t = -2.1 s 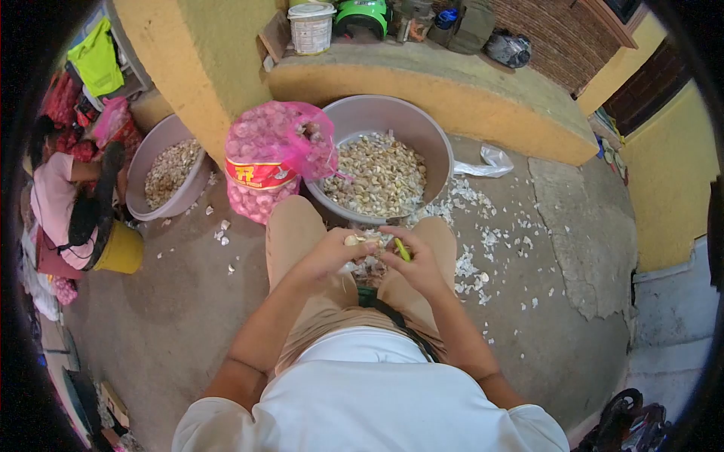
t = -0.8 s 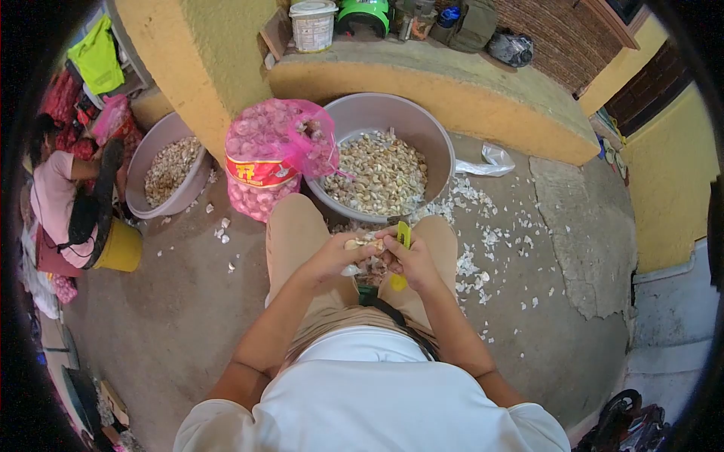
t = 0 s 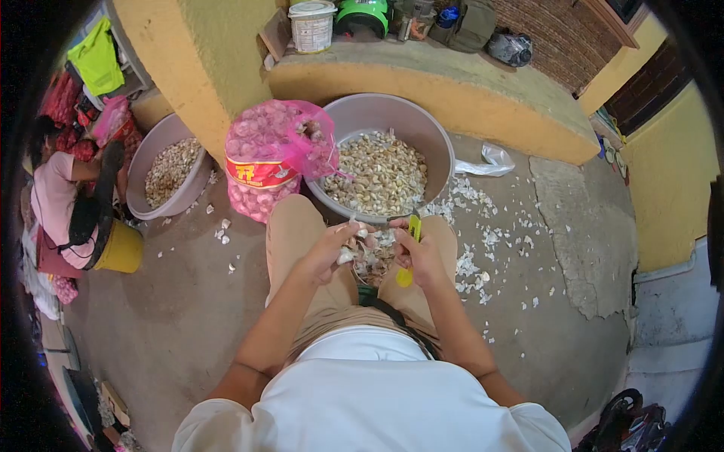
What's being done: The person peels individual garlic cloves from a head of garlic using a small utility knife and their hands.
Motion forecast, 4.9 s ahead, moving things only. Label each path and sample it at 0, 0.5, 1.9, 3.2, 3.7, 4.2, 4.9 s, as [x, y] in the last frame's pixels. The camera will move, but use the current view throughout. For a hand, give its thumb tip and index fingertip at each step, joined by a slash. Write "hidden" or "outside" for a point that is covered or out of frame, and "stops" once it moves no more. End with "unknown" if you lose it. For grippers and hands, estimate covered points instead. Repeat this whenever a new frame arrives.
yellow-green utility knife: [411, 245] [381, 241] [421, 264] [432, 288] [412, 270] [409, 254] [390, 245]
left hand: [356, 223]/[371, 231] [357, 226]/[370, 234] [360, 222]/[373, 230] [361, 222]/[373, 233] [357, 220]/[370, 228] [360, 224]/[372, 228] [373, 242]/[374, 238]
right hand: [393, 235]/[391, 226] [366, 246]/[372, 225] [440, 217]/[426, 233] [459, 227]/[441, 261] [425, 226]/[421, 249] [394, 238]/[389, 236] [376, 252]/[382, 237]

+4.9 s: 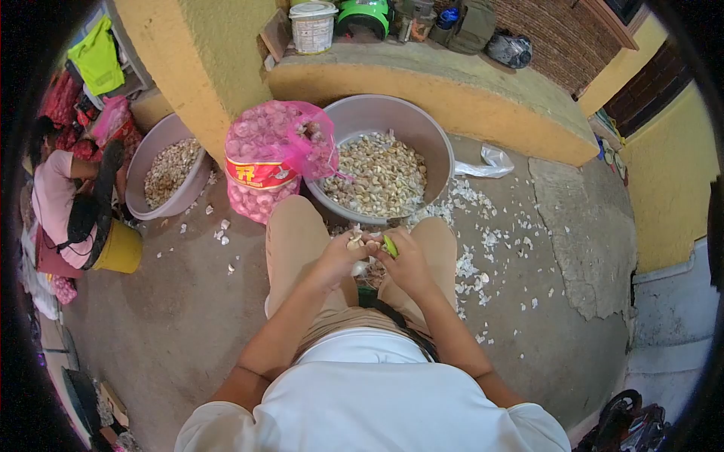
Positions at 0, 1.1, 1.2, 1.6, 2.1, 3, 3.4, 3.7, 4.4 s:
yellow-green utility knife: [390, 246] [376, 234] [378, 235] [400, 206] [384, 236] [392, 259] [395, 260] [419, 232] [388, 253]
left hand: [374, 243]/[374, 239] [357, 230]/[369, 235] [356, 231]/[369, 238] [349, 229]/[363, 237] [360, 235]/[371, 238] [369, 251]/[370, 250] [371, 247]/[375, 247] [359, 238]/[366, 244] [359, 237]/[366, 241]
right hand: [377, 253]/[382, 238] [364, 250]/[366, 236] [365, 249]/[370, 235] [381, 215]/[390, 209] [366, 247]/[370, 238] [377, 241]/[375, 243] [385, 235]/[382, 242] [412, 204]/[406, 214] [369, 237]/[369, 239]

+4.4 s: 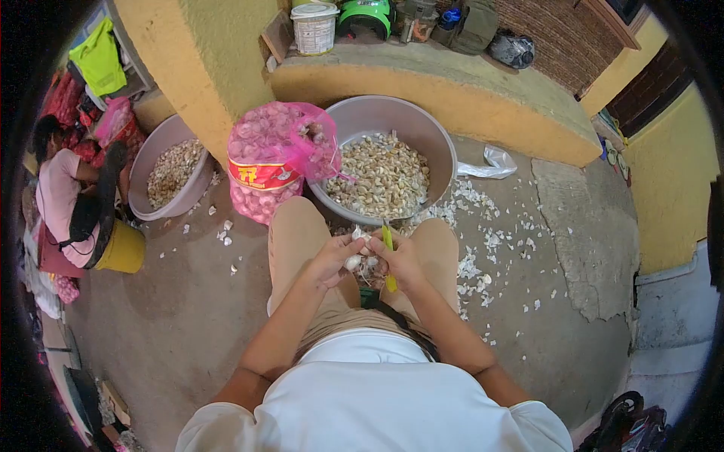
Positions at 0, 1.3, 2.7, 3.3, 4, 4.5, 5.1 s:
yellow-green utility knife: [389, 254] [394, 252] [379, 236] [393, 247] [384, 248] [391, 250] [389, 255]
left hand: [361, 239]/[368, 243] [364, 241]/[369, 236] [355, 234]/[362, 239] [362, 235]/[368, 240] [357, 233]/[365, 231] [371, 255]/[355, 251] [365, 241]/[356, 245]
right hand: [370, 239]/[371, 240] [375, 236]/[375, 234] [361, 245]/[359, 231] [374, 233]/[370, 235] [361, 235]/[359, 235] [371, 252]/[370, 254] [368, 249]/[366, 248]

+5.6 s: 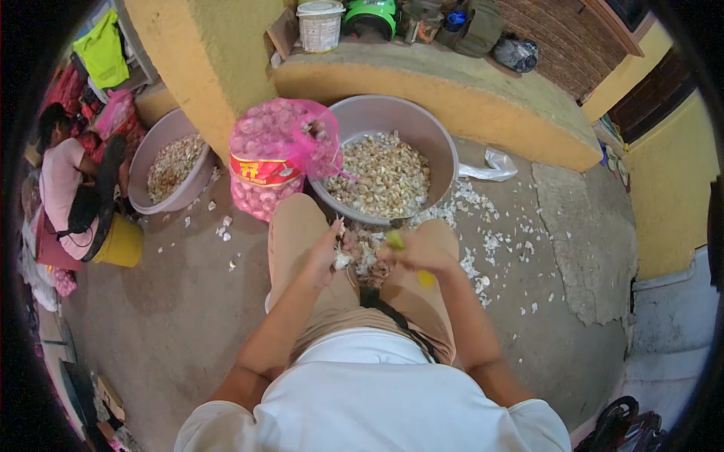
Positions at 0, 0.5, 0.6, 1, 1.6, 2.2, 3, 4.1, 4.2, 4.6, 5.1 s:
yellow-green utility knife: [404, 251] [378, 253] [379, 254] [386, 270] [398, 267] [400, 271] [385, 281] [382, 282] [383, 281] [387, 279] [388, 274]
head of garlic: [342, 251] [359, 245] [360, 249] [366, 241] [384, 235] [390, 238] [391, 246] [394, 243] stops
left hand: [338, 221]/[346, 240] [349, 221]/[362, 236] [347, 225]/[359, 235] [343, 223]/[357, 231] [374, 237]/[375, 246] [372, 243]/[368, 228] [384, 259]/[386, 246] [389, 256]/[385, 244] [389, 253]/[385, 242] [380, 256]/[382, 245] [378, 236]/[372, 228]
right hand: [383, 250]/[386, 246] [356, 251]/[366, 239] [359, 250]/[364, 243] [383, 239]/[373, 242] [394, 234]/[388, 238] [401, 228]/[389, 240] [395, 235]/[388, 246] [406, 233]/[391, 241] [406, 231]/[392, 239] [410, 231]/[393, 240] [412, 229]/[394, 237]

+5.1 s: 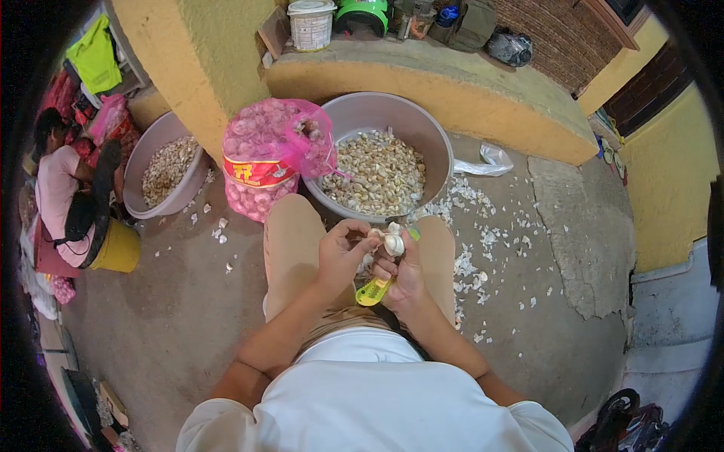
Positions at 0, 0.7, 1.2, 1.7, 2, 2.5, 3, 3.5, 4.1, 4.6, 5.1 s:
yellow-green utility knife: [384, 275] [403, 279] [404, 277] [401, 279] [407, 275] [404, 275] [398, 283] [390, 285] [369, 305] [381, 300] [400, 282]
head of garlic: [393, 242] [402, 242] [394, 236] [388, 241] [394, 239] [393, 238] [383, 241] [374, 247] [357, 262] [366, 265] [382, 244]
left hand: [372, 236]/[365, 228] [361, 203]/[355, 187] [387, 246]/[387, 229] [366, 227]/[375, 227] [352, 198]/[348, 186] [396, 247]/[391, 231] [384, 252]/[377, 238] [375, 244]/[366, 240] [359, 266]/[350, 257] [363, 258]/[357, 260] [373, 227]/[381, 240]
right hand: [406, 228]/[388, 237] [412, 235]/[403, 250] [399, 238]/[392, 246] [402, 233]/[390, 249] [407, 232]/[399, 251] [406, 228]/[398, 246] [392, 233]/[391, 253] [380, 237]/[379, 253] [358, 254]/[360, 274] [368, 253]/[367, 269] [392, 244]/[394, 260]

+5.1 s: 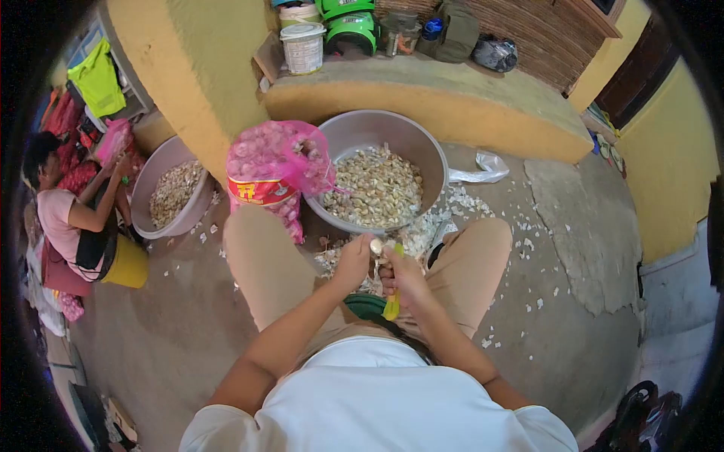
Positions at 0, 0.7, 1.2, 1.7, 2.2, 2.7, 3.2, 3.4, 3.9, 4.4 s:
yellow-green utility knife: [395, 282] [397, 241] [402, 223] [400, 224] [391, 217] [389, 210] [392, 216] [394, 220] [391, 223] [394, 217]
head of garlic: [376, 247] [376, 218] [385, 208] [385, 206] [384, 199] [385, 189] [378, 205] [379, 207] [378, 204] [387, 195]
left hand: [366, 233]/[375, 245] [375, 217]/[374, 212] [378, 212]/[373, 208] [380, 213]/[373, 213] [365, 197]/[366, 196] [355, 191]/[357, 191] [370, 202]/[375, 208] [373, 205]/[374, 214] [371, 198]/[374, 208] [355, 195]/[357, 204]
right hand: [385, 247]/[388, 262] [380, 215]/[384, 225] [382, 209]/[388, 214] [383, 211]/[388, 201] [382, 198]/[386, 196] [377, 191]/[384, 190] [376, 203]/[381, 197] [377, 206]/[382, 202] [378, 204]/[380, 207] [381, 198]/[386, 199]

